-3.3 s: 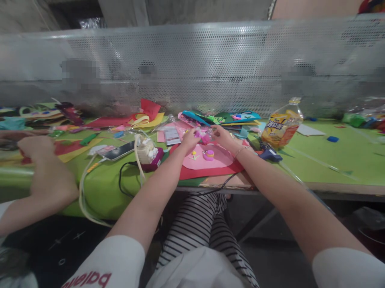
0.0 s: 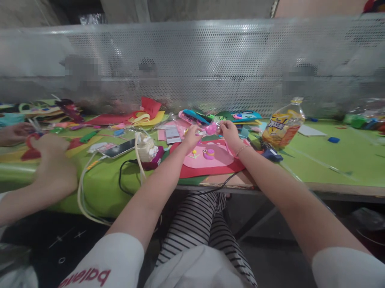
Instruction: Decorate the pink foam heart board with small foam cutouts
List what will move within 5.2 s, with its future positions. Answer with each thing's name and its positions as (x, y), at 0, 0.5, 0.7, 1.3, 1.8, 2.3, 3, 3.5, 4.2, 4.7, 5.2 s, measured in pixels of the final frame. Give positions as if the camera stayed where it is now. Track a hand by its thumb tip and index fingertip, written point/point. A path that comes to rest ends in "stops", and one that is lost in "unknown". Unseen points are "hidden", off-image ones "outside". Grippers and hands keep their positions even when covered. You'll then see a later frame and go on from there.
clear bag of magenta foam cutouts: (211, 128) (202, 136) (203, 137) (205, 139) (206, 138) (208, 139) (210, 140) (223, 129) hidden hidden (230, 131)
left hand: (202, 137)/(202, 131) (200, 136)/(200, 126) (204, 133)/(203, 127) (205, 134)/(204, 134) (206, 133)/(205, 134) (206, 133)/(206, 132) (204, 129)/(207, 128) (194, 139)/(197, 133) (190, 134)/(190, 132) (205, 130)/(205, 130) (208, 129)/(205, 134)

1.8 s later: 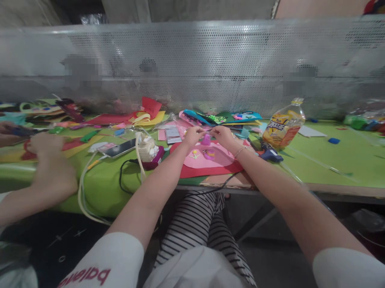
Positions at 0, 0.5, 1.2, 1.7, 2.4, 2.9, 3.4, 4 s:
clear bag of magenta foam cutouts: (206, 138) (208, 139) (210, 140) (222, 130) hidden hidden (230, 132) (230, 132)
left hand: (206, 133)/(205, 134) (206, 133)/(206, 132) (205, 129)/(207, 128) (194, 139)/(197, 133) (190, 135)/(190, 132) (205, 130)/(205, 130) (208, 130)/(205, 134) (206, 126)/(205, 133)
right hand: (212, 133)/(211, 137) (212, 134)/(210, 137) (212, 132)/(215, 136) (224, 125)/(227, 118) (217, 134)/(211, 127) (211, 131)/(210, 132) (211, 134)/(210, 137) (212, 132)/(213, 137)

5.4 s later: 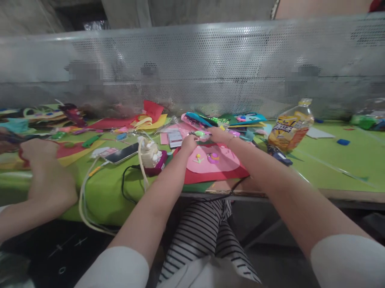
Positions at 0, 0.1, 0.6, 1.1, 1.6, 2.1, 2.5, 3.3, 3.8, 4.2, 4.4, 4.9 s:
clear bag of white foam cutouts: (204, 138) (204, 139) (204, 141) (205, 143) (207, 146) (207, 146) (210, 146) (210, 145) (210, 143) (207, 142) (207, 143) (211, 144)
left hand: (194, 144)/(199, 139) (194, 144)/(200, 139) (208, 136)/(208, 132) (210, 136)/(207, 135) (210, 136)/(208, 138) (213, 136)/(209, 139) (213, 136)/(209, 140) (214, 135)/(209, 139) (212, 134)/(210, 137) (209, 132)/(207, 135) (211, 134)/(208, 137) (206, 126)/(208, 133)

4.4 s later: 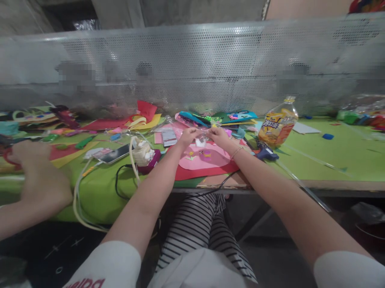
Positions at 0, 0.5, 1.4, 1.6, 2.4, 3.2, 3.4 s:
clear bag of white foam cutouts: (200, 141) (204, 142) (207, 138) stops
clear bag of green foam cutouts: hidden hidden hidden hidden (204, 139) (191, 134) (190, 131)
left hand: (203, 132)/(200, 135) (198, 125)/(200, 131) (173, 122)/(180, 127) unknown

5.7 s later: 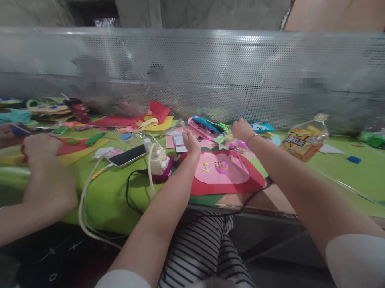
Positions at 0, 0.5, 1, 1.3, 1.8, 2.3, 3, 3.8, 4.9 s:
clear bag of small black pieces: (200, 138) (205, 138) (210, 137) (221, 148) (225, 147) (223, 151) (224, 146) (225, 140) (225, 144)
left hand: (196, 127)/(199, 132) (186, 132)/(190, 135) (207, 131)/(204, 133) (222, 143)/(220, 143) (220, 144)/(218, 143) (225, 143)/(220, 149) (221, 141)/(217, 146) (216, 136)/(215, 133) unknown
right hand: (229, 126)/(231, 129) (193, 144)/(197, 145) (215, 137)/(218, 140) (225, 145)/(229, 151) (224, 148)/(229, 153) (221, 149)/(223, 151) (228, 145)/(230, 149) (230, 145)/(224, 141) (228, 148)/(225, 147)

